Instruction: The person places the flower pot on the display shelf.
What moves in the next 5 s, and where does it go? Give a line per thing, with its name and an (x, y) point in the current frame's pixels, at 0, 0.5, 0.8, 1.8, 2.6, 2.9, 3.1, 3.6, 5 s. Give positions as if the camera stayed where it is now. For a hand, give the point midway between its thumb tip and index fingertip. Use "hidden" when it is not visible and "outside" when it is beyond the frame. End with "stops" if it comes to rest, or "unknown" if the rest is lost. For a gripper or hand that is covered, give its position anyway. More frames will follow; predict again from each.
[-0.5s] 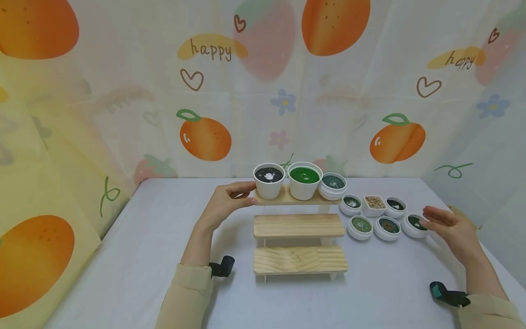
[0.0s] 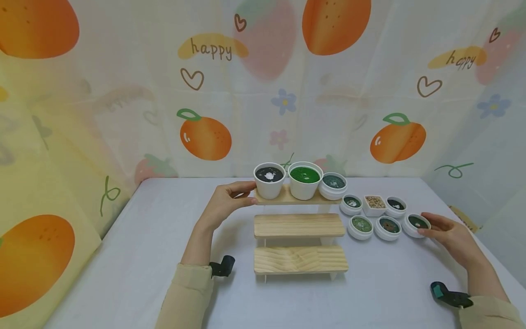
round white pot with dark green filling: (417, 225) (417, 226) (417, 225) (417, 219) (412, 212) (404, 207) (399, 205) (380, 210) (326, 221)
right hand: (412, 219) (411, 221) (410, 222) (412, 215) (407, 207) (400, 202) (394, 201) (377, 206) (322, 218)

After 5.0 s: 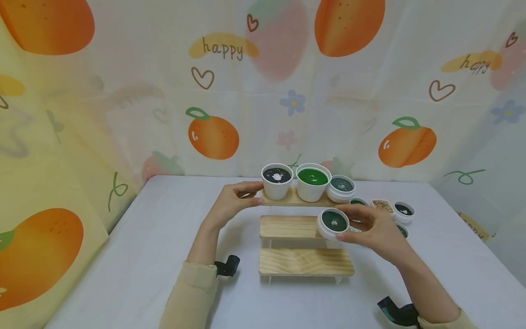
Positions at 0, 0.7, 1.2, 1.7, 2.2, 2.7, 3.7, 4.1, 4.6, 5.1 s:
round white pot with dark green filling: (334, 224) (300, 225) (287, 222) (280, 221) stops
right hand: (329, 221) (296, 222) (283, 219) (276, 218) (275, 218) (274, 217) (295, 222) (314, 225) (342, 223) (378, 212)

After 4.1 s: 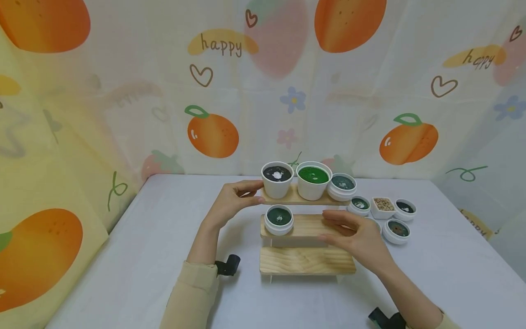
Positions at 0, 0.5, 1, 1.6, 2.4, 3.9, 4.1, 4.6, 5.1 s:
round white pot with brown-speckled green filling: (397, 231) (397, 231) (397, 231) (397, 231) (397, 231) (397, 230) (398, 229) (398, 225) (400, 219)
right hand: (315, 223) (344, 222) (379, 210) (395, 209) (397, 217) (390, 227) (391, 226) (392, 222) (393, 218)

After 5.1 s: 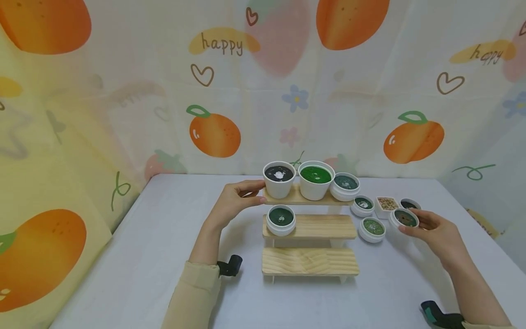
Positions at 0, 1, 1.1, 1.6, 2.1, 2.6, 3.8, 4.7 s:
round white pot with brown-speckled green filling: (404, 220) (377, 218) (373, 218) (355, 221) (332, 224) (319, 222) hidden (313, 220)
right hand: (397, 218) (371, 213) (367, 213) (350, 216) (327, 220) (313, 218) unknown

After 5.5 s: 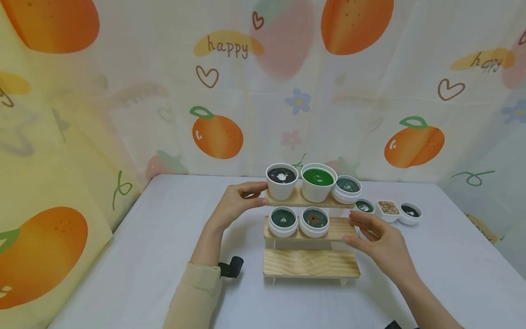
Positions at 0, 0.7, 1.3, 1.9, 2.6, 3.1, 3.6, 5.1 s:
round white pot with light green filling: (375, 232) (375, 232) (375, 232) (375, 232) (374, 232) (373, 232) (373, 232) (374, 220)
right hand: (340, 223) (361, 216) (368, 217) (369, 225) (367, 230) (367, 231) (367, 230) (367, 216)

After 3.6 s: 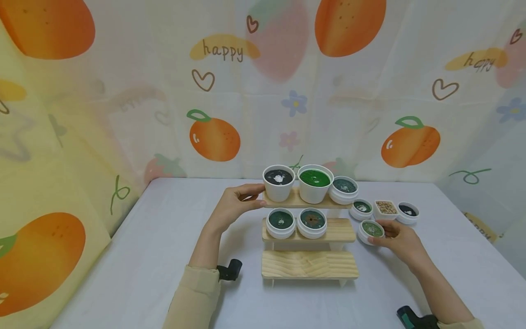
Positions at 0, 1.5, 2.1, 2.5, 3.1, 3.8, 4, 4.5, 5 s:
round white pot with light green filling: (371, 232) (371, 220) (364, 220) (354, 223) (346, 224) stops
right hand: (365, 230) (365, 216) (359, 217) (349, 219) (341, 218) (340, 218) (340, 218) (344, 220) (364, 217)

